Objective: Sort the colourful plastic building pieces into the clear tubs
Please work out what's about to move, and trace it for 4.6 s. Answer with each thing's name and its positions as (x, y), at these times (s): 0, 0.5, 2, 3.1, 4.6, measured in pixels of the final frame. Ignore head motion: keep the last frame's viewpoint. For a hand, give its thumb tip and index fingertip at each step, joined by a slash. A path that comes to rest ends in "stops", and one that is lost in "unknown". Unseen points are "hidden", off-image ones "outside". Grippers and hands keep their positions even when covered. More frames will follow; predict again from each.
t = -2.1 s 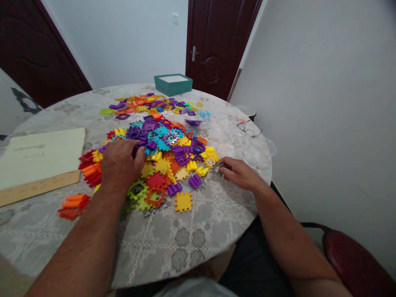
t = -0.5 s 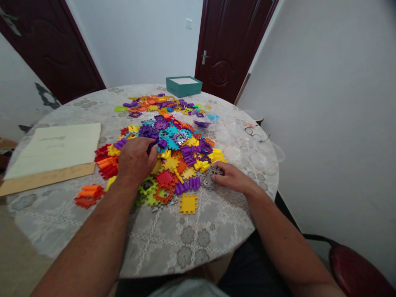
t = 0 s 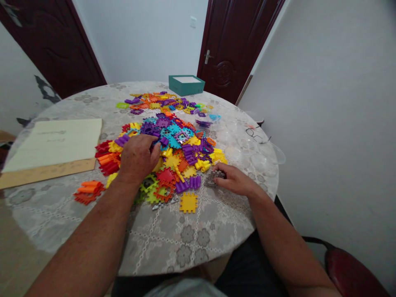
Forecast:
grey toothed plastic piece: (214, 177) (242, 141) (235, 154) stops
yellow lattice square piece: (218, 158) (218, 158) (215, 163) (185, 164) (181, 153)
left hand: (160, 146)/(159, 141) (160, 145)/(159, 141) (163, 146)/(162, 142) (182, 158)/(185, 155) (180, 155)/(176, 141)
right hand: (216, 180)/(215, 177) (244, 146)/(243, 141) (213, 170)/(216, 159) (205, 169)/(197, 167) (223, 169)/(222, 171)

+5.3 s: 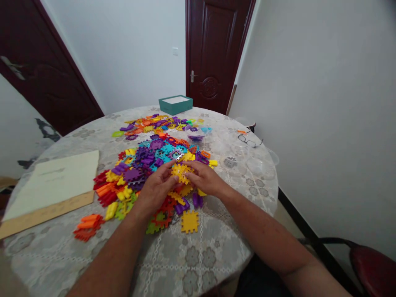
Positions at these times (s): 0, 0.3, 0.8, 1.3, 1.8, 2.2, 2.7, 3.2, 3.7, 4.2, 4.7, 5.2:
yellow lattice square piece: (181, 172) (179, 173) (195, 150) (216, 145) stops
yellow ridged piece: (213, 163) (213, 163) (213, 163) (213, 163) (208, 169) (210, 169) (211, 175) (222, 132) (219, 144) stops
yellow ridged piece: (201, 192) (201, 192) (201, 192) (201, 192) (201, 192) (201, 192) (201, 192) (201, 192) (201, 192) (200, 192) (201, 184) (188, 187)
yellow ridged piece: hidden hidden (195, 183) (195, 183) (195, 183) (195, 183) (195, 183) (195, 183) (195, 183) (195, 183) (191, 181) (186, 179)
left hand: (180, 177)/(178, 162) (179, 179)/(177, 161) (174, 174)/(174, 162) (162, 169)/(164, 164) (163, 170)/(165, 166) (165, 171)/(167, 166) (167, 172)/(169, 169) (167, 172)/(170, 168) (165, 171)/(168, 167) (168, 172)/(172, 169) (172, 174)/(175, 170) (187, 185)/(190, 176)
right hand: (185, 175)/(179, 165) (181, 173)/(179, 164) (197, 150)/(197, 148) (218, 136)/(217, 132) (213, 169)/(209, 162) (213, 173)/(210, 164) (212, 176)/(210, 173) (220, 137)/(221, 133) unknown

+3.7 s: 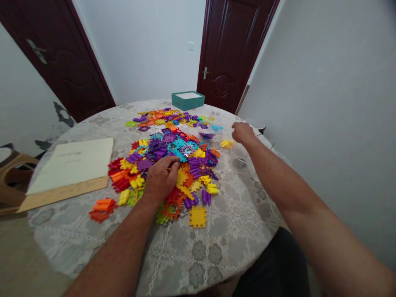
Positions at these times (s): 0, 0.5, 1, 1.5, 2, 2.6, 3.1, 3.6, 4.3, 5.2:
yellow ridged piece: (212, 189) (212, 187) (212, 180) (203, 180) (205, 174) (201, 177) (206, 177) (229, 133) (227, 143) (227, 143)
yellow ridged piece: (205, 180) (205, 180) (200, 177) (196, 174) (192, 169) (196, 174) (200, 177) (228, 133) hidden hidden
yellow solid square piece: (198, 217) (198, 217) (198, 217) (198, 217) (198, 217) (198, 217) (198, 217) (198, 217) (199, 216) (208, 169)
left hand: (178, 164)/(180, 160) (181, 165)/(184, 163) (184, 168)/(186, 164) (198, 180)/(201, 171) (192, 165)/(192, 167) (201, 181)/(195, 175) (202, 181)/(201, 177) (179, 163)/(179, 164) (171, 159)/(172, 154) (185, 216)/(172, 185)

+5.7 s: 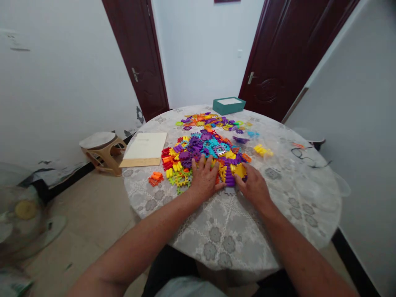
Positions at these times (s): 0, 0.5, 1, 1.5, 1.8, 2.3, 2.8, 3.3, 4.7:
yellow solid square piece: (239, 171) (241, 171) (241, 170) (241, 171) (240, 170) (238, 169) (229, 169) (247, 156) hidden
orange ridged piece: (156, 177) (156, 177) (158, 177) (175, 175) (210, 164) (211, 163) (211, 162) (211, 161) hidden
left hand: (226, 184)/(220, 164) (205, 175)/(206, 163) (161, 181)/(160, 175) (179, 179)/(179, 172) (213, 168)/(215, 163) (228, 169)/(229, 162) (221, 169)/(226, 167) (206, 156)/(211, 154) (211, 163)/(213, 156)
right hand: (237, 174)/(241, 163) (238, 175)/(241, 164) (237, 175)/(242, 164) (238, 174)/(242, 164) (237, 175)/(241, 164) (234, 176)/(237, 163) (234, 177)/(232, 168) (254, 160)/(253, 156) (234, 157)/(237, 159)

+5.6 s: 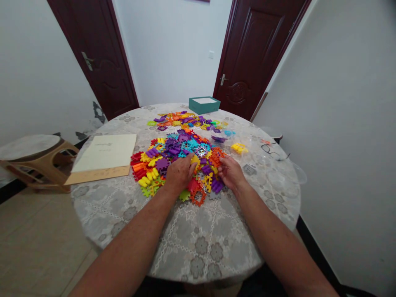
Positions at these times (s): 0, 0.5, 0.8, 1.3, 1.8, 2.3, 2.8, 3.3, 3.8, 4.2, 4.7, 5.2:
orange toothed frame piece: (217, 157) (206, 165) (186, 158) (182, 157) (190, 162) (192, 161) (189, 158) (186, 157) (195, 164) (195, 164) (196, 163) (191, 158)
red solid square piece: (194, 186) (194, 186) (194, 186) (197, 191) (208, 168) (203, 170) (205, 170) (215, 160) (208, 162) stops
left hand: (196, 164)/(193, 157) (201, 167)/(199, 157) (188, 159)/(186, 160) (184, 156)/(181, 150) (193, 162)/(192, 156) (200, 165)/(197, 165) (194, 161)/(190, 151) (192, 159)/(186, 149) (191, 168)/(194, 160) (186, 170)/(193, 161) (187, 170)/(193, 162) (192, 164)/(191, 153)
right hand: (219, 158)/(223, 159) (208, 167)/(209, 162) (199, 183)/(195, 169) (203, 193)/(198, 187) (212, 171)/(213, 173) (210, 172)/(205, 175) (208, 174)/(209, 171) (216, 160)/(215, 160) (211, 167)/(209, 162) stops

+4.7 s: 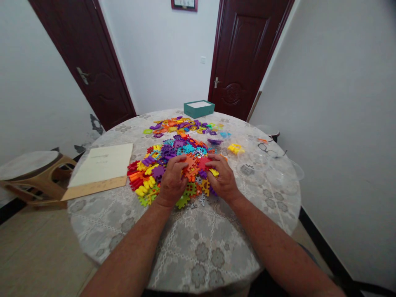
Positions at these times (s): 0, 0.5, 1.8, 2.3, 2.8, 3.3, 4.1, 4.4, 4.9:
orange toothed frame piece: (191, 168) (185, 164) (198, 176) (192, 167) hidden hidden hidden hidden hidden
red solid square piece: (203, 163) (202, 164) hidden (207, 166) (199, 168) (199, 168) (203, 170) (206, 169) (283, 154)
left hand: (182, 176)/(188, 167) (187, 169)/(185, 159) (193, 181)/(200, 172) (191, 169)/(191, 163) (196, 173)/(194, 161) (200, 173)/(195, 160) (203, 176)/(201, 162) (206, 179)/(202, 161) (190, 165)/(187, 159)
right hand: (208, 172)/(205, 167) (206, 171)/(203, 166) (213, 176)/(207, 173) (215, 172)/(208, 168) (207, 176)/(202, 174) (205, 172)/(206, 161) (204, 176)/(205, 164) (207, 175)/(206, 163) (280, 156)/(288, 142)

